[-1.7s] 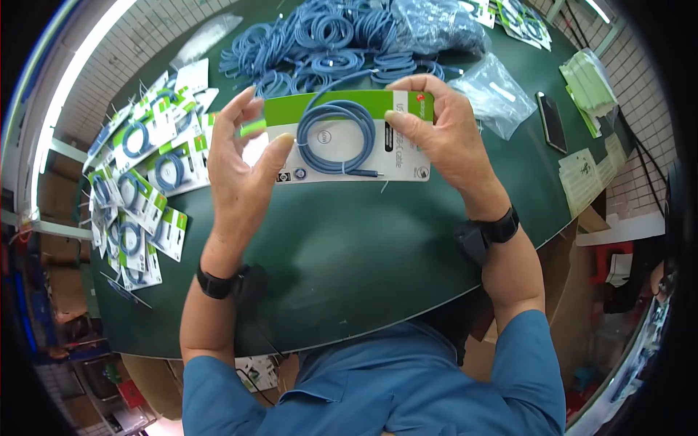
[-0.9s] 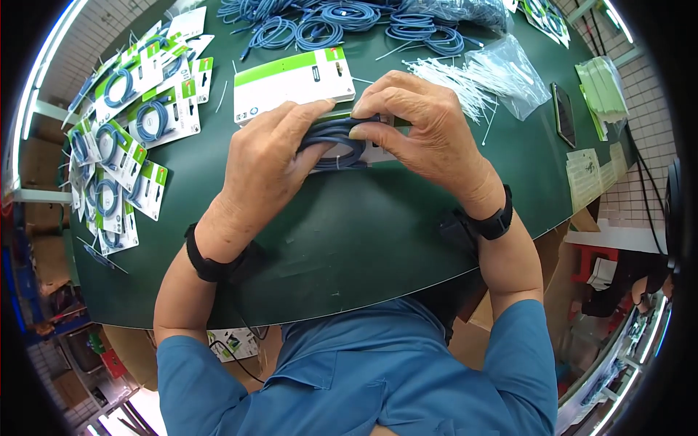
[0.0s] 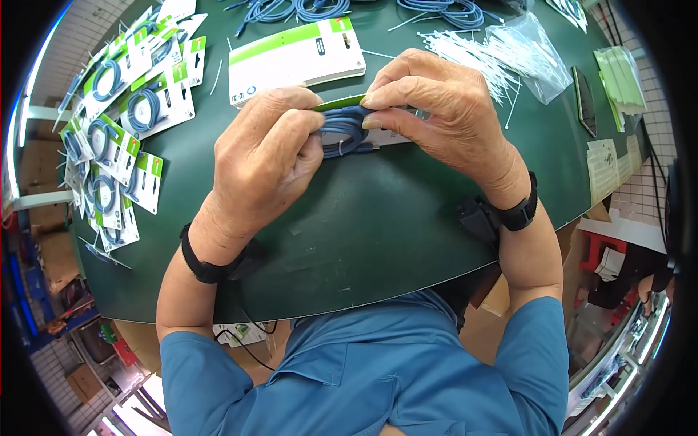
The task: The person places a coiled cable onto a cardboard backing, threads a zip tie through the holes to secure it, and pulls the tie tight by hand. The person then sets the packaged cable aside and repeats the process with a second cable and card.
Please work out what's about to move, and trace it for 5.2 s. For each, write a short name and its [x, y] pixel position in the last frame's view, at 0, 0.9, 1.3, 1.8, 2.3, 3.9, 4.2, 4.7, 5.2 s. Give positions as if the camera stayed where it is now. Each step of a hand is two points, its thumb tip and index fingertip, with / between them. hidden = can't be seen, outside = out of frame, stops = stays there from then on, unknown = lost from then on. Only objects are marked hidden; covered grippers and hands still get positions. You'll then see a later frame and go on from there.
green and white backing card: [347, 123] [344, 122] [351, 111] [333, 97] [399, 148] [419, 139] stops
coiled blue cable: [340, 131] [342, 132] [324, 124] [309, 113] [371, 157] [395, 144] stops
white zip tie: hidden hidden hidden hidden [443, 25] [409, 50] [414, 59] [394, 73] [386, 81]
left hand: [308, 130]/[313, 123] [314, 131]/[317, 124] [293, 118]/[291, 112] [280, 105]/[276, 91] [336, 155]/[336, 148] [359, 140]/[373, 134] [364, 141]/[369, 130] stops
right hand: [374, 123]/[371, 99] [372, 126]/[367, 106] [435, 87]/[431, 61] [421, 102]/[428, 98] [441, 35]/[448, 33] [409, 58]/[405, 70] [410, 53]/[402, 61] [389, 67]/[386, 72] [380, 78]/[383, 87]

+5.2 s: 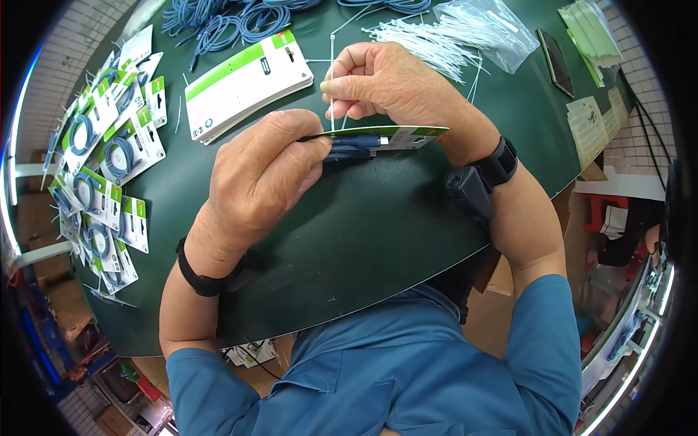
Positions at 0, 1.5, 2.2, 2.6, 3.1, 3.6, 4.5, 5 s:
green and white backing card: [373, 140] [368, 131] [294, 100] [301, 106] [299, 109] [321, 127] [336, 163] [341, 171]
coiled blue cable: [349, 147] [344, 147] [283, 116] [287, 120] [288, 118] [308, 133] [329, 162] [335, 169]
white zip tie: [332, 87] [337, 124] [298, 93] [274, 75] [275, 78] [312, 63] [299, 99] [294, 97]
left hand: [317, 157]/[317, 145] [307, 142]/[311, 135] [264, 106]/[257, 90] [272, 113]/[267, 94] [274, 113]/[271, 95] [284, 120]/[288, 102] [309, 142]/[311, 129] [317, 150]/[318, 138]
right hand: [324, 86]/[330, 93] [329, 104]/[320, 105] [303, 109]/[304, 90] [324, 89]/[310, 90] [319, 94]/[312, 82] [326, 65]/[331, 44] [313, 95]/[315, 91] [320, 89]/[328, 92]

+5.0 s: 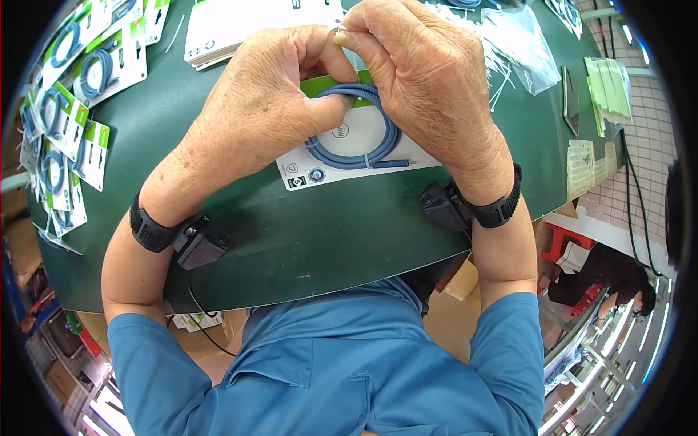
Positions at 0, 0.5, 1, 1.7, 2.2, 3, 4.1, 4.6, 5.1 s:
green and white backing card: [356, 131] [359, 131] [357, 129] [341, 106] [341, 106] [334, 105] stops
coiled blue cable: [350, 128] [353, 129] [350, 130] [334, 103] [335, 103] [329, 103] stops
white zip tie: [341, 31] [354, 41] [357, 33] [376, 88] [375, 98] [367, 64] [351, 62] [339, 53] [348, 54]
left hand: [335, 101]/[340, 88] [336, 106]/[342, 91] [333, 107]/[340, 90] [331, 80]/[336, 57] [311, 75]/[341, 56] [301, 77]/[331, 56] [304, 75]/[329, 57] [309, 73]/[333, 57] [312, 70]/[337, 52]
right hand: [374, 33]/[386, 38] [355, 16]/[367, 23] [369, 24]/[383, 21] [391, 93]/[356, 74] [378, 112]/[364, 82] [362, 89]/[383, 82] [352, 85]/[358, 81] [347, 75]/[331, 46] [355, 80]/[334, 65]

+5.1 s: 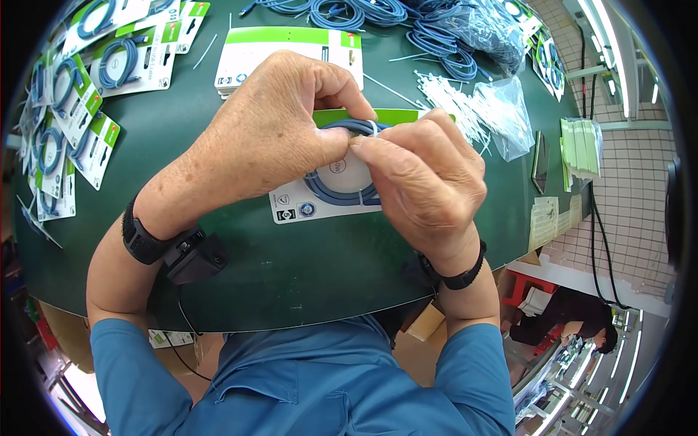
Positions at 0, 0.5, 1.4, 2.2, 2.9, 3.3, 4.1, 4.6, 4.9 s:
green and white backing card: [350, 165] [353, 170] [381, 163] [375, 180] [384, 161] [372, 80] [377, 100] [373, 85] [372, 88]
coiled blue cable: [345, 163] [345, 168] [349, 165] [350, 173] [364, 165] [355, 107] [360, 123] [364, 107] [355, 110]
white zip tie: [373, 130] [366, 138] [331, 126] [360, 132] [357, 114] [317, 80] [338, 104] [331, 82] [326, 87]
left hand: [340, 136]/[360, 122] [340, 139]/[361, 126] [327, 131]/[356, 112] [326, 174]/[371, 154] [336, 150]/[365, 134] [332, 88]/[325, 52] [358, 123]/[346, 80] [353, 99]/[340, 63] [349, 98]/[335, 64]
right hand: [371, 150]/[364, 141] [366, 159]/[359, 155] [377, 179]/[372, 107] [382, 128]/[382, 127] [387, 111]/[383, 112] [396, 109]/[423, 88] [400, 117]/[402, 94] [405, 101]/[428, 74] [434, 96]/[470, 70]

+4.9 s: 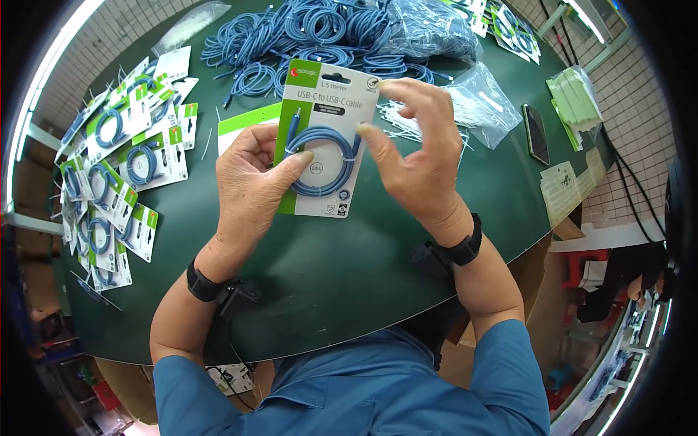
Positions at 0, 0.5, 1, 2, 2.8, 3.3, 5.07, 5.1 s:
green and white backing card: [325, 140] [340, 154] [340, 162] [324, 145] [282, 121] [321, 161] [285, 136] [285, 135]
coiled blue cable: [318, 161] [331, 178] [330, 182] [328, 152] [286, 131] [330, 170] hidden hidden
white zip tie: [290, 152] [308, 164] [309, 164] [363, 154] [323, 130] [359, 173] [315, 80] [313, 82]
left hand: [308, 154]/[293, 131] [324, 173]/[312, 144] [324, 174]/[311, 146] [296, 144]/[287, 117] [261, 129]/[263, 102] [315, 167]/[308, 136] [299, 165]/[285, 152] [299, 166]/[285, 154]
right hand: [365, 128]/[380, 94] [343, 155]/[339, 142] [356, 149]/[358, 120] [349, 171]/[346, 143] [396, 135]/[396, 127] [405, 129]/[410, 125] [364, 158]/[362, 132] [361, 165]/[358, 142]

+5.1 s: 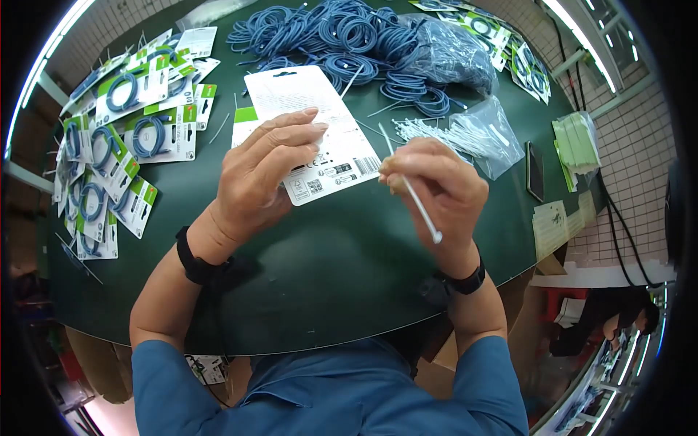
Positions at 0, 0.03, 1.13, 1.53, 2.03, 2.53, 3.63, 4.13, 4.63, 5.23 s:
green and white backing card: [311, 133] [310, 133] [314, 134] [314, 135] [315, 134] [349, 156] [319, 196] [292, 157] [371, 170] [384, 157]
coiled blue cable: hidden hidden hidden hidden hidden hidden [313, 198] [281, 136] [371, 175] [382, 159]
white zip tie: [349, 85] [347, 86] [361, 101] [364, 102] [365, 101] hidden hidden hidden hidden hidden
white zip tie: [409, 185] [402, 192] [407, 184] [403, 184] [409, 181] [447, 197] hidden hidden [390, 101] [383, 135]
left hand: [318, 164]/[309, 149] [318, 165]/[309, 150] [322, 172]/[314, 166] [320, 172]/[314, 167] [322, 170]/[316, 166] [367, 230]/[357, 223] [310, 160]/[292, 158] [281, 79]/[292, 76] [355, 126]/[362, 115] [374, 141]/[375, 107]
right hand: [386, 167]/[389, 142] [382, 174]/[385, 152] [370, 178]/[377, 169] [370, 176]/[375, 169] [372, 175]/[379, 166] [410, 200]/[416, 193] [364, 170]/[354, 161] [338, 141]/[342, 138] [388, 169]/[389, 161] [394, 153]/[400, 152]

